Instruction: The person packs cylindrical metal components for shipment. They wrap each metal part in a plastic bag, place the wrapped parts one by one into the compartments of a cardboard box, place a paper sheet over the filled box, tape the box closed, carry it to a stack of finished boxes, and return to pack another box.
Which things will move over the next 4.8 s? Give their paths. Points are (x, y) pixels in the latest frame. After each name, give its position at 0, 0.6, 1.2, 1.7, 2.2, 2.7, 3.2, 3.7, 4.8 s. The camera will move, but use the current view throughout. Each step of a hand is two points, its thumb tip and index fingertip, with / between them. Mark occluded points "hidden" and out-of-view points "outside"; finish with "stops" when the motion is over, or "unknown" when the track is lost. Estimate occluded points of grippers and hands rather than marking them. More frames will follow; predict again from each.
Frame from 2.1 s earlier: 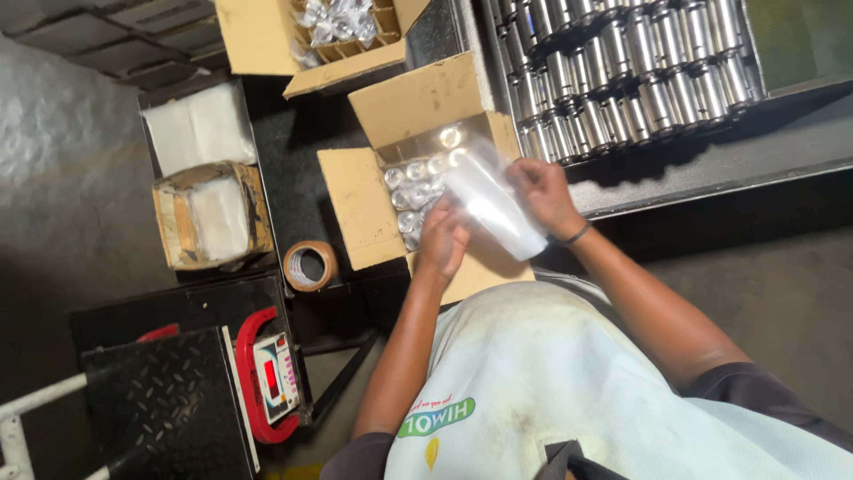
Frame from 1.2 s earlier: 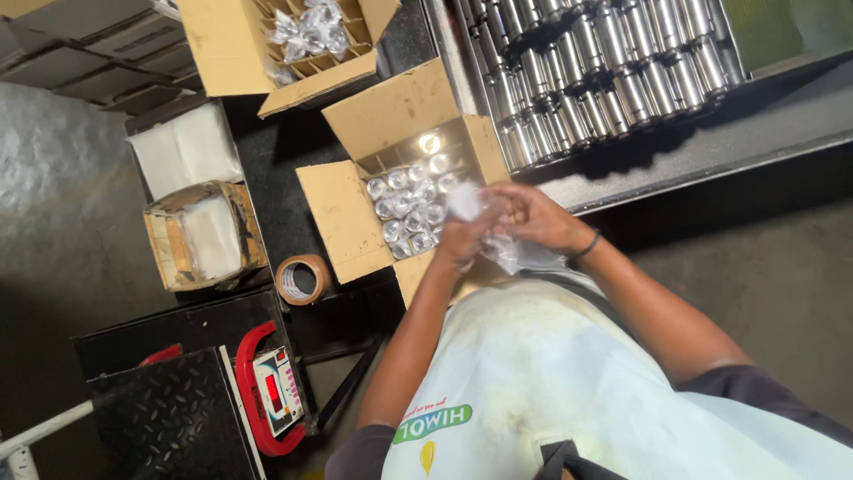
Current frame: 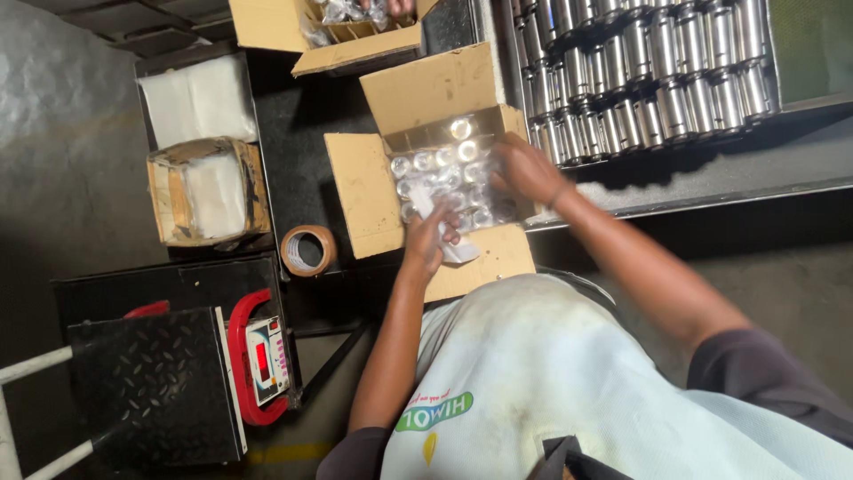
bunch of clear plastic bags: (440, 223) (446, 218) (470, 221) (448, 185) (465, 177) (452, 233) (460, 222) (463, 217) (466, 184)
clear plastic bag: hidden hidden (510, 185) (483, 185) (493, 164) (492, 142) (488, 122) (489, 143) (489, 143)
steel cylinder: hidden hidden hidden (582, 125) (528, 176) (500, 145) (495, 144) stops
clear plastic bag: hidden hidden hidden hidden hidden hidden hidden (500, 197) (477, 168)
left hand: (445, 201)/(449, 204) (453, 195)/(452, 183) (473, 185)/(474, 176) (463, 183)/(458, 185) (483, 173)/(477, 156) (441, 189)/(448, 194) (457, 200)/(470, 192) (461, 188)/(465, 179) (485, 185)/(487, 176)
right hand: (497, 171)/(496, 147) (466, 196)/(470, 172) (522, 160)/(520, 167) (550, 155)/(566, 110) (558, 185)/(537, 169) (489, 149)/(495, 129) (491, 143)/(481, 118) (502, 172)/(502, 179) (529, 189)/(520, 171)

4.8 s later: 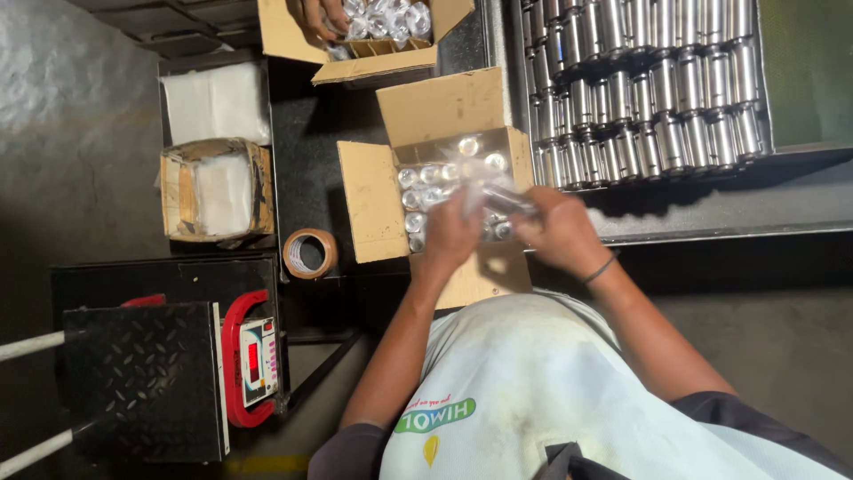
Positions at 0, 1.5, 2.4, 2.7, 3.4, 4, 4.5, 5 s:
bunch of clear plastic bags: (471, 201) (472, 200) (464, 203) (443, 238) (429, 186) (460, 225) (461, 222) (476, 252)
clear plastic bag: (482, 187) (495, 143) stops
steel cylinder: (508, 201) (495, 143) stops
clear plastic bag: hidden (494, 205) (476, 193) (484, 236) (460, 141) hidden hidden hidden
steel cylinder: hidden hidden (496, 205) (483, 226) (466, 142) hidden hidden hidden
clear plastic bag: hidden hidden hidden hidden hidden (504, 198) (516, 217) (499, 242)
left hand: (489, 203)/(492, 195) (484, 201)/(486, 196) (473, 201)/(483, 194) (440, 191)/(444, 191) (442, 147)/(425, 123) (445, 198)/(448, 182) (483, 178)/(483, 179) (505, 210)/(503, 213)
right hand: (531, 212)/(523, 193) (516, 217)/(519, 206) (511, 224)/(516, 205) (484, 227)/(475, 213) (454, 142)/(470, 117) (512, 171)/(512, 179) (521, 191)/(519, 200) (497, 216)/(492, 189)

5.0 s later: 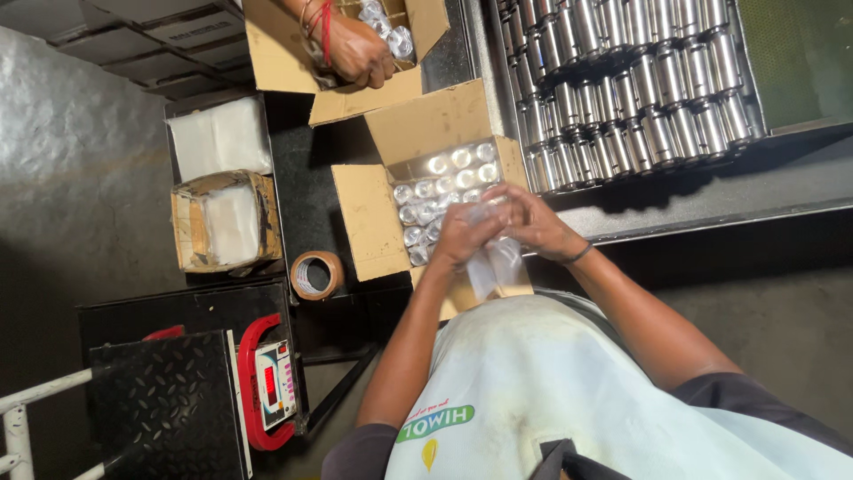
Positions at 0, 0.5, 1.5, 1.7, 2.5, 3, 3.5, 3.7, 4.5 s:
bunch of clear plastic bags: (477, 260) (443, 214) (398, 276) (409, 267) hidden hidden hidden hidden hidden
clear plastic bag: (498, 248) (471, 200) (480, 183) (421, 175) hidden hidden hidden hidden hidden
steel cylinder: hidden (554, 107) (487, 185) (427, 176) hidden hidden hidden hidden hidden
clear plastic bag: hidden hidden hidden hidden (474, 237) (443, 208) (426, 200) (459, 221) (431, 163)
steel cylinder: hidden hidden hidden hidden hidden (577, 107) (478, 205) (464, 218) (434, 165)
left hand: (502, 216)/(501, 220) (453, 211)/(444, 208) (384, 233)/(390, 241) (392, 236)/(390, 234) (466, 216)/(468, 229) (430, 210)/(427, 214) (464, 229)/(465, 234) (445, 218)/(459, 219) (415, 259)/(426, 275)
right hand: (494, 224)/(488, 197) (543, 115)/(560, 129) (470, 199)/(482, 155) (425, 193)/(413, 149) (466, 238)/(454, 215) (561, 117)/(583, 129) (498, 201)/(496, 227) (480, 217)/(474, 200) (428, 167)/(429, 152)

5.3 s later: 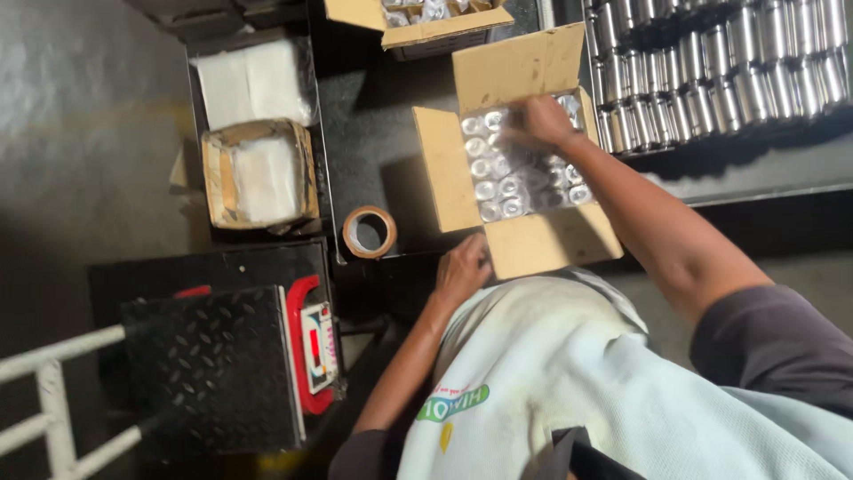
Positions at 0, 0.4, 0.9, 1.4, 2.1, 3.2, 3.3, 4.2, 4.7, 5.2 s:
cardboard box with white outside: (524, 160) (526, 156) (492, 220) (481, 230) (492, 226) (499, 222) stops
brown tape roll: (369, 232) (369, 232) (369, 232) (369, 232) (369, 232) (519, 212) (518, 212) (499, 219) (500, 269) (497, 288)
left hand: (487, 259)/(483, 248) (502, 205)/(501, 207) (436, 229)/(384, 180) (424, 211)/(397, 176) (466, 219)/(483, 181) (532, 243)/(512, 203) (529, 241)/(514, 205) (520, 247)/(470, 224) (512, 297)/(502, 281) (477, 295)/(468, 304)
right hand: (498, 137)/(508, 109) (631, 189)/(614, 202) (527, 193)/(571, 127) (473, 278)/(480, 237) (500, 276)/(499, 196) (538, 222)/(546, 183) (528, 217)/(538, 182) (485, 182)/(475, 166) (435, 176)/(458, 158) (433, 212)/(440, 189)

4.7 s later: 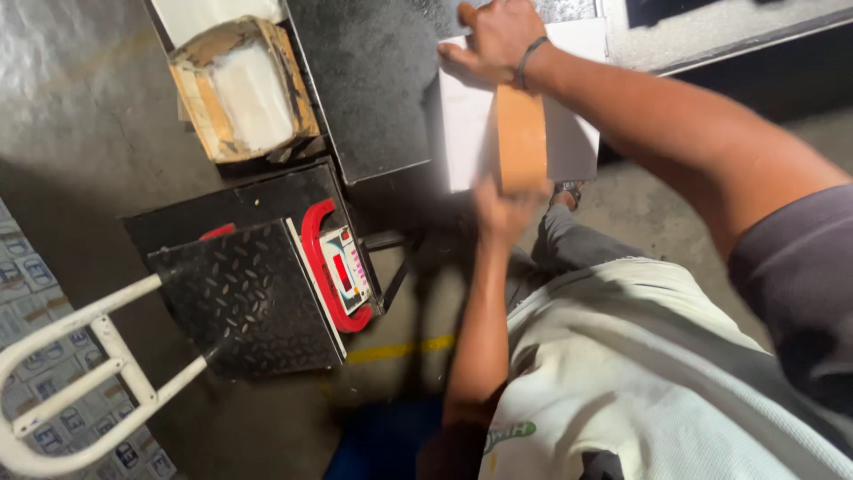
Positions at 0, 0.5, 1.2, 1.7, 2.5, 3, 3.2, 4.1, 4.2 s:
cardboard box with white outside: (522, 109) (521, 106) (524, 108) (524, 108) (551, 136) (275, 311) (237, 322) (227, 351) (249, 333)
brown tape roll: (522, 160) (525, 182) (528, 201) (425, 172) (372, 130) stops
left hand: (544, 190)/(531, 173) (508, 190)/(499, 201) (481, 172)/(474, 173) (448, 239)/(449, 237) (529, 245)/(518, 234) (379, 306)/(372, 301) (341, 315)/(336, 312) (257, 341)/(252, 330) (286, 329)/(281, 320)
right hand: (437, 50)/(465, 20) (438, 100)/(444, 66) (515, 167)/(516, 186) (413, 194)/(422, 179) (592, 20)/(573, 44) (247, 176)/(248, 189) (206, 187)/(224, 187) (217, 220)/(229, 213) (222, 213)/(237, 210)

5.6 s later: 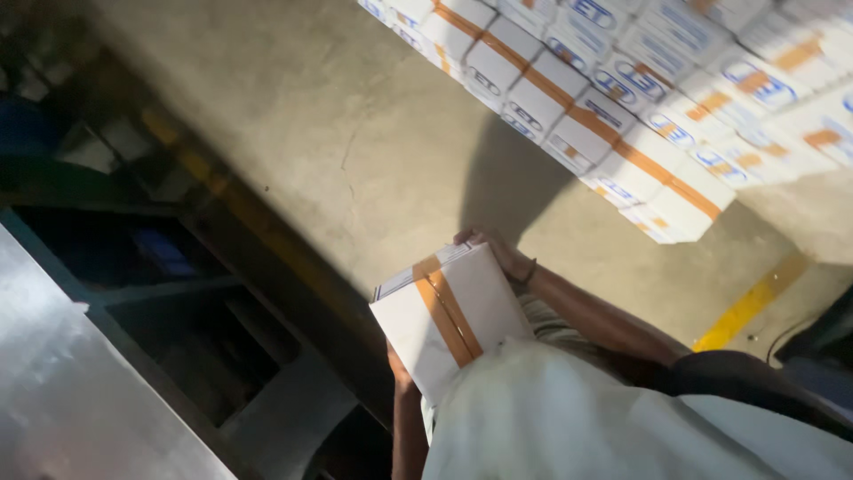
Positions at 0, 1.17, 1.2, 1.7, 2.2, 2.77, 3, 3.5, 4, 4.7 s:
cardboard box with white outside: (450, 320) (239, 29) (239, 21) outside outside hidden hidden hidden hidden hidden
left hand: (400, 320)/(404, 302) (221, 79)/(245, 84) (219, 68)/(244, 75) outside outside (245, 49)/(255, 46) (346, 91)/(354, 91) (409, 235)/(404, 232) (524, 246)/(515, 239) outside
right hand: (470, 236)/(453, 241) outside outside outside outside outside outside (284, 122)/(290, 119) (370, 377)/(362, 360) outside

